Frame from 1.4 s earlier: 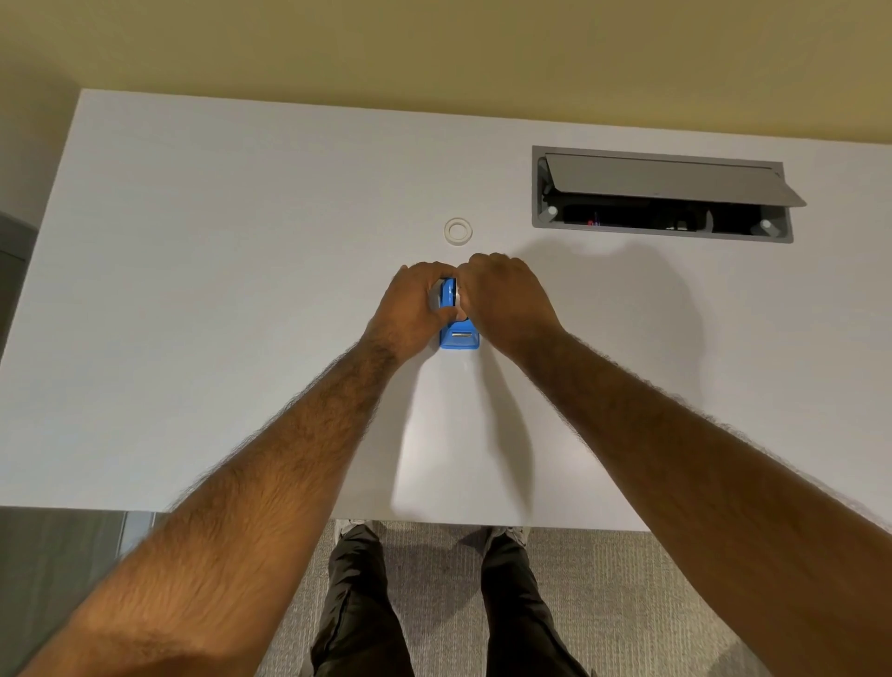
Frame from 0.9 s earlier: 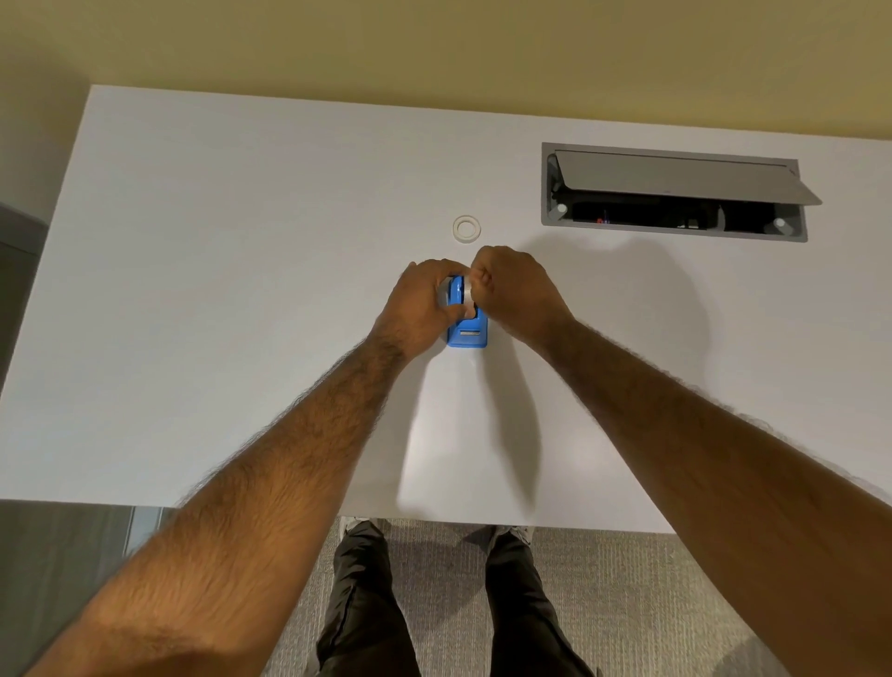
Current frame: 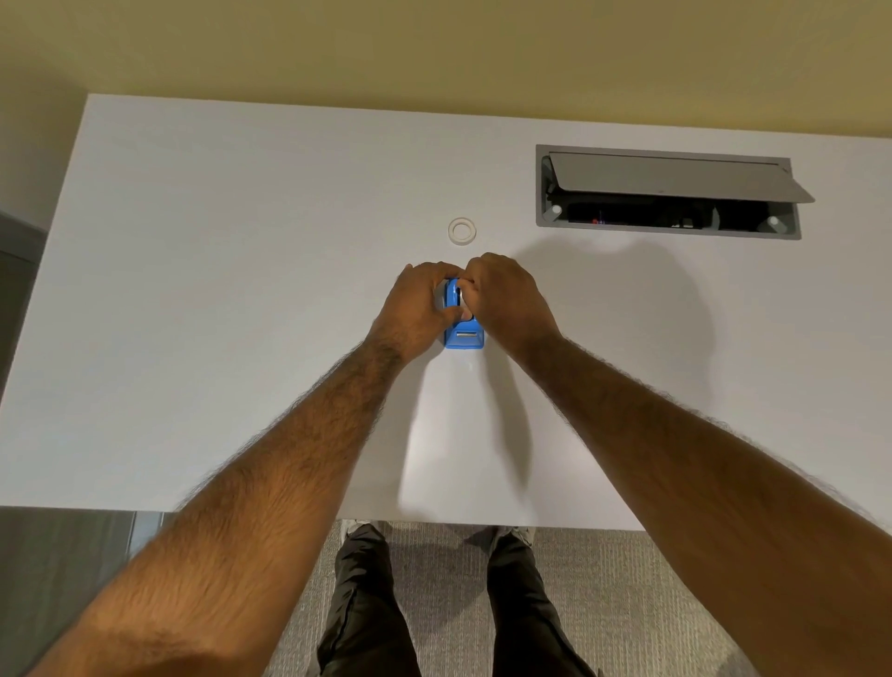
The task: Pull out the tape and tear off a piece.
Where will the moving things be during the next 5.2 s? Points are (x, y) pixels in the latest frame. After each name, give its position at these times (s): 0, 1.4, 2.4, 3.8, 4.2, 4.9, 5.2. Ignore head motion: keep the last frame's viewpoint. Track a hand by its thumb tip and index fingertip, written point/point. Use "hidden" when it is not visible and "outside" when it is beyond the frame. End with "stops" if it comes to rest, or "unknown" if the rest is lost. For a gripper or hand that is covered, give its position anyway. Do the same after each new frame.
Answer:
right hand: (455, 287)/(475, 286) (478, 315)/(472, 288) (471, 285)/(478, 285) (468, 285)/(480, 282) (476, 276)/(479, 286) (464, 295)/(470, 283) (458, 295)/(468, 285)

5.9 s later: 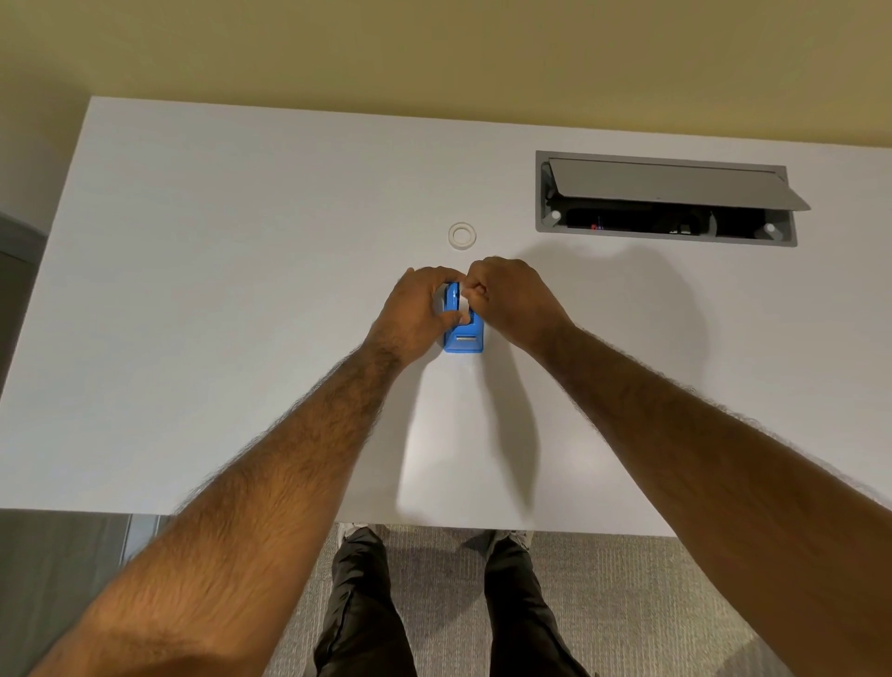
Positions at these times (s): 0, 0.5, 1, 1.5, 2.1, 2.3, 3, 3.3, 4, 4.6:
left hand: (466, 317)/(459, 284) (464, 317)/(457, 284) (463, 318)/(458, 284) (464, 315)/(459, 288) (467, 316)/(458, 282) (469, 317)/(457, 282) (467, 352)/(448, 279) (466, 351)/(448, 278) (466, 352)/(447, 278) (458, 351)/(460, 275)
right hand: (471, 287)/(479, 292) (472, 283)/(475, 290) (473, 293)/(478, 289) (462, 295)/(472, 288) (467, 287)/(474, 287) (465, 288)/(472, 288) (471, 321)/(475, 310) (490, 313)/(488, 317) (504, 337)/(508, 353) (486, 324)/(489, 335)

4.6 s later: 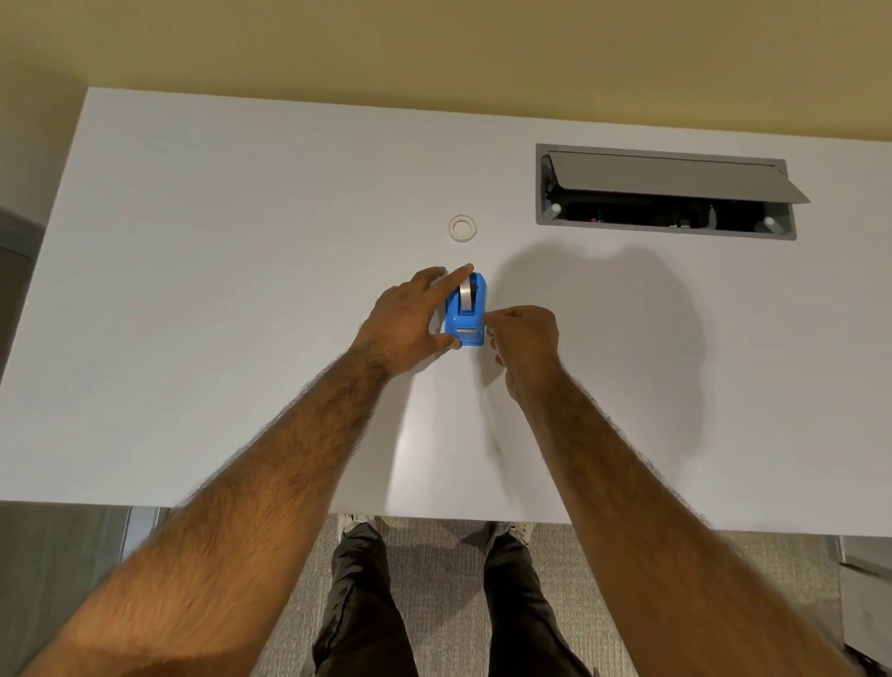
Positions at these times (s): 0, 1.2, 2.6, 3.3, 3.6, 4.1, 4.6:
right hand: (487, 316)/(490, 327) (476, 303)/(485, 311) (468, 303)/(480, 313) (470, 335)/(476, 337) (471, 334)/(475, 341) (476, 333)/(476, 342) (484, 340)/(485, 355)

